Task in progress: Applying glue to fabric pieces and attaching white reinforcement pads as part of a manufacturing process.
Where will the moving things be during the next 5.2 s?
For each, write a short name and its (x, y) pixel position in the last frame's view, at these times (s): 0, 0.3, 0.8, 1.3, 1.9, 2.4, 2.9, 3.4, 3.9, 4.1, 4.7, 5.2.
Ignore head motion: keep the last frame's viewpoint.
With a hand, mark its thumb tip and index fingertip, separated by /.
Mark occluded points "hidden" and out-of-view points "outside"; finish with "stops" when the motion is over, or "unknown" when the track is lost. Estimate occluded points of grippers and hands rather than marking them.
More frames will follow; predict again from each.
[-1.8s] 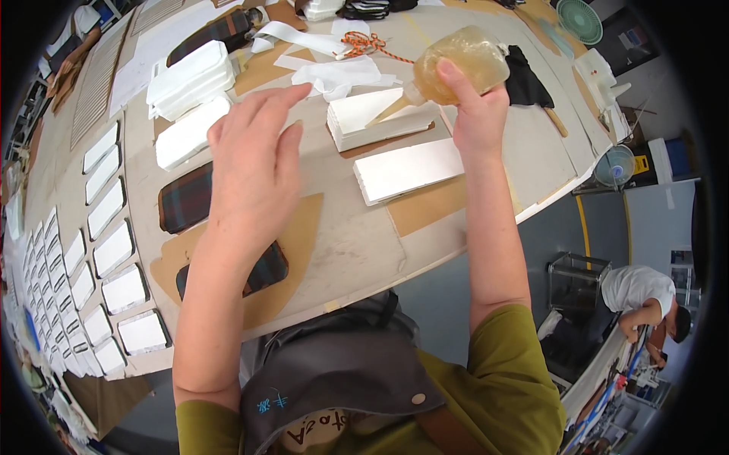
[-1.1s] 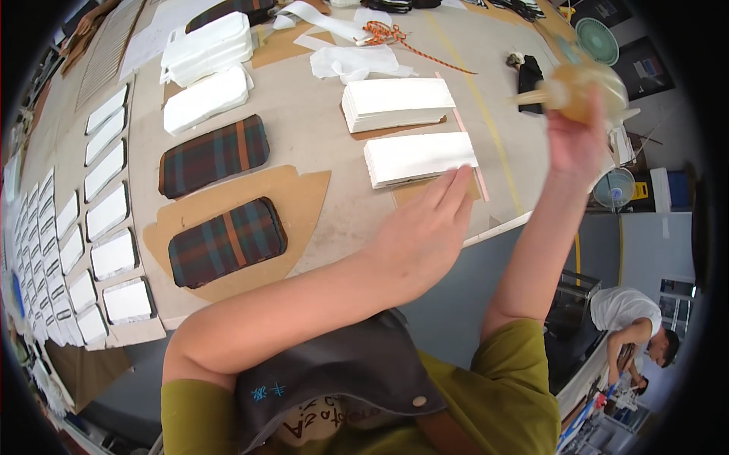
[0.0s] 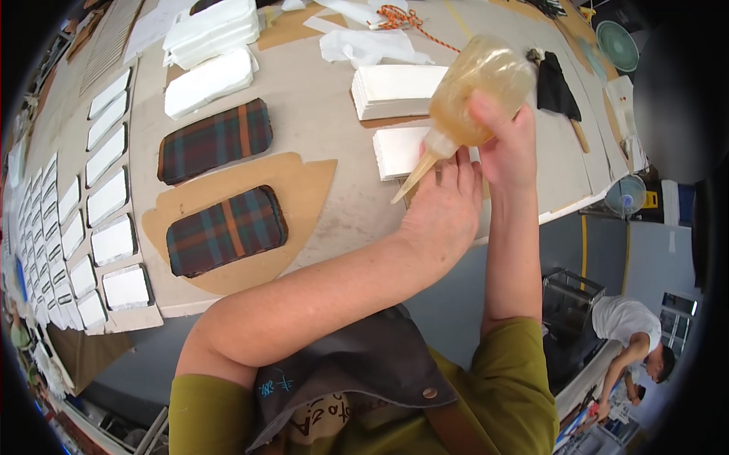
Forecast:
squeeze bottle of amber glue: (478, 91) (505, 77) (537, 87) (581, 110) (575, 109) (570, 113) (568, 136) (521, 110) (607, 127) (674, 197) (230, 35) (228, 48)
left hand: (462, 219)/(467, 161) (461, 220)/(466, 162) (457, 220)/(463, 162) (453, 220)/(465, 162) (451, 211)/(462, 162) (447, 208)/(464, 163) (421, 165)/(443, 139) (341, 153)/(358, 116) (254, 192)/(257, 153) (252, 239)/(250, 207) (262, 186)/(234, 150) (270, 198)/(243, 155)
right hand: (486, 89)/(481, 66) (480, 82)/(501, 58) (515, 90)/(538, 71) (567, 104)/(583, 96) (566, 103)/(579, 96) (562, 109)/(569, 99) (563, 132)/(568, 122) (508, 109)/(519, 92) (580, 124)/(617, 124) (674, 189)/(675, 168) (211, 36)/(233, 17) (210, 52)/(230, 34)

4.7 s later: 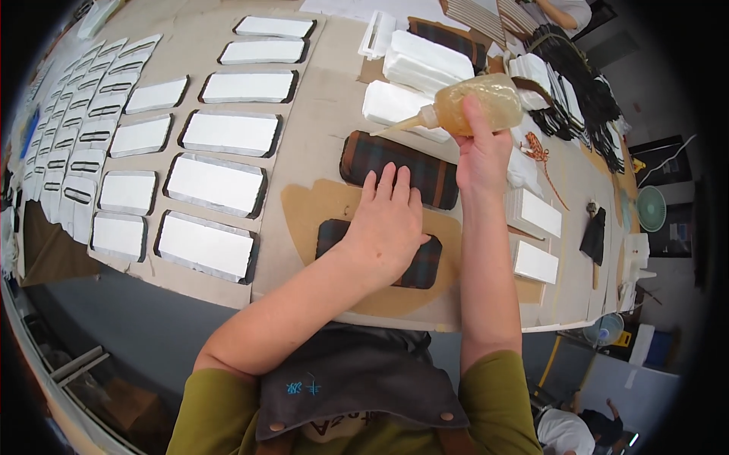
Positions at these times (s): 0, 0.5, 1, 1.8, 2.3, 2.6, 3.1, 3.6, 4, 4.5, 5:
squeeze bottle of amber glue: (476, 106) (456, 106) (470, 113) (520, 140) (535, 167) (534, 174) (558, 160) (454, 135) (508, 169) (567, 211) (555, 230)
left hand: (420, 231)/(408, 186) (422, 244)/(418, 197) (421, 246)/(419, 197) (417, 245)/(419, 198) (412, 241)/(416, 197) (411, 238)/(417, 195) (334, 165)/(341, 153) (332, 172)/(341, 163) (345, 174)/(361, 154) (395, 259)/(415, 246) (393, 303)/(413, 273)
right hand: (472, 98)/(477, 89) (449, 101)/(456, 91) (462, 108)/(458, 100) (505, 137)/(525, 126) (524, 159)/(540, 149) (524, 169)/(539, 160) (566, 167)/(556, 140) (424, 149)/(454, 119) (482, 178)/(504, 153) (554, 211)/(580, 196) (558, 227)/(564, 212)

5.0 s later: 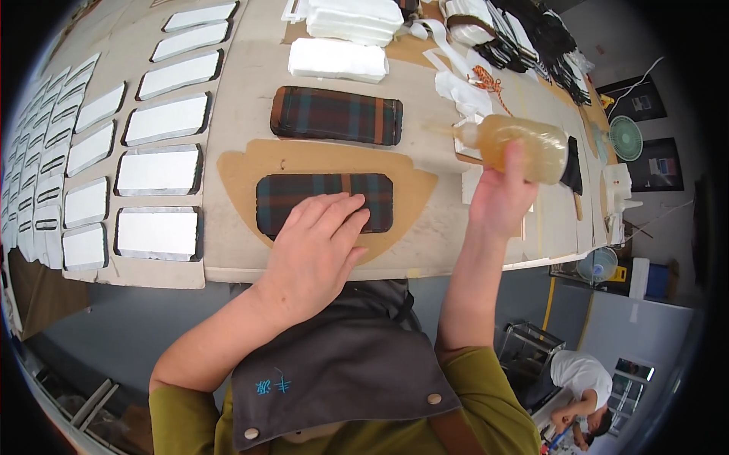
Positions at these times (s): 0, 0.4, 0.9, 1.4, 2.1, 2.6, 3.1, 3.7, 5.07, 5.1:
squeeze bottle of amber glue: (518, 148) (483, 150) (611, 200) (409, 107) (366, 108) (352, 143) (351, 106) (438, 120) (520, 162) (530, 156)
left hand: (352, 254)/(364, 216) (356, 213)/(368, 176) (344, 188)/(362, 156) (373, 284)/(367, 228) (373, 288)/(370, 230) (372, 287)/(369, 229) (364, 275)/(359, 224) (359, 278)/(358, 228) (311, 242)/(316, 205) (291, 230)/(297, 199)
right hand: (520, 143)/(525, 129) (467, 148)/(486, 132) (604, 192)/(614, 187) (420, 106)/(417, 84) (358, 109)/(363, 87) (361, 137)/(355, 115) (332, 124)/(351, 85) (422, 127)/(442, 103) (509, 168)/(489, 136) (529, 163)/(494, 126)

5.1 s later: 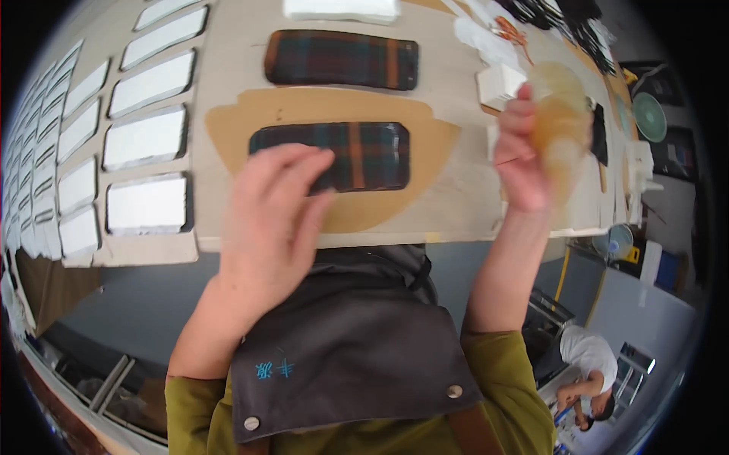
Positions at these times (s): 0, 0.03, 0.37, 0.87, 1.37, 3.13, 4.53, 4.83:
squeeze bottle of amber glue: (558, 123) (571, 119) (372, 96) (395, 102) (508, 128) (581, 185) stops
thin white reinforcement pad: hidden hidden hidden hidden hidden (360, 8) (375, 44) (366, 43)
left hand: (316, 203)/(321, 160) (292, 191)/(298, 155) (225, 194)/(234, 174) (235, 192)/(248, 166) (317, 197)/(340, 170) outside (334, 70)/(343, 52) (306, 40)/(297, 50)
right hand: (547, 128)/(522, 90) (569, 126)/(529, 79) (375, 127)/(402, 58) (388, 138)/(411, 81) (482, 155)/(506, 108) (597, 164)/(607, 148) (415, 25)/(393, 24) (394, 52)/(395, 37)

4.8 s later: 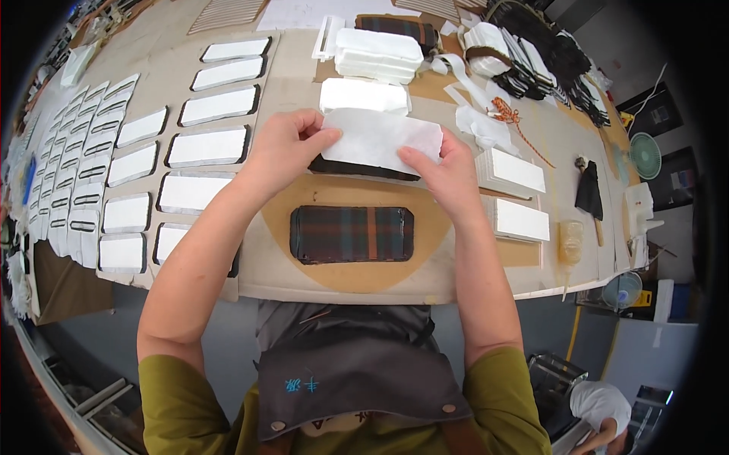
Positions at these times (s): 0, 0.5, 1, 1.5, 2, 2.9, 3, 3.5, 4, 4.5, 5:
thin white reinforcement pad: (382, 141) (371, 145) (369, 148) (362, 147) (354, 149) (378, 151) (383, 153) (379, 154) (377, 153) (378, 152) (363, 150)
left hand: (337, 137)/(329, 144) (330, 143)/(310, 144) (330, 150)/(311, 148) (330, 147)/(315, 148) (300, 131)/(297, 126) (364, 161)/(380, 150) (375, 161)/(393, 151) (384, 164)/(397, 152) (356, 161)/(364, 147) (354, 158)/(359, 144) (321, 144)/(333, 140)
right hand: (402, 149)/(404, 134) (391, 156)/(398, 131) (388, 165)/(396, 133) (372, 162)/(370, 158) (372, 160)/(367, 155) (433, 153)/(427, 140) (436, 152)/(432, 138) (412, 158)/(421, 136) (411, 161)/(423, 132) (417, 162)/(414, 148) (403, 164)/(393, 154)

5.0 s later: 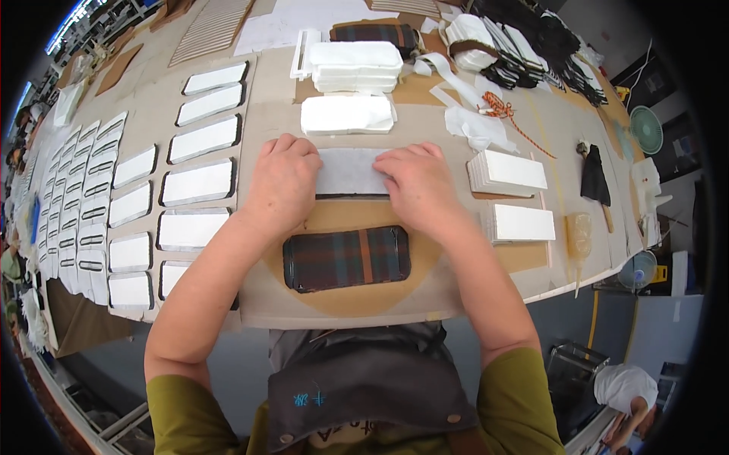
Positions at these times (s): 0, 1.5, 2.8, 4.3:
thin white reinforcement pad: hidden (362, 104) (364, 262) (349, 255)
left hand: (306, 169)/(317, 162) (336, 104)/(335, 102) (378, 317)/(348, 227) (299, 267)/(291, 271)
right hand: (392, 178)/(381, 169) (384, 106)/(383, 97) (356, 272)/(349, 229) (373, 258)/(375, 222)

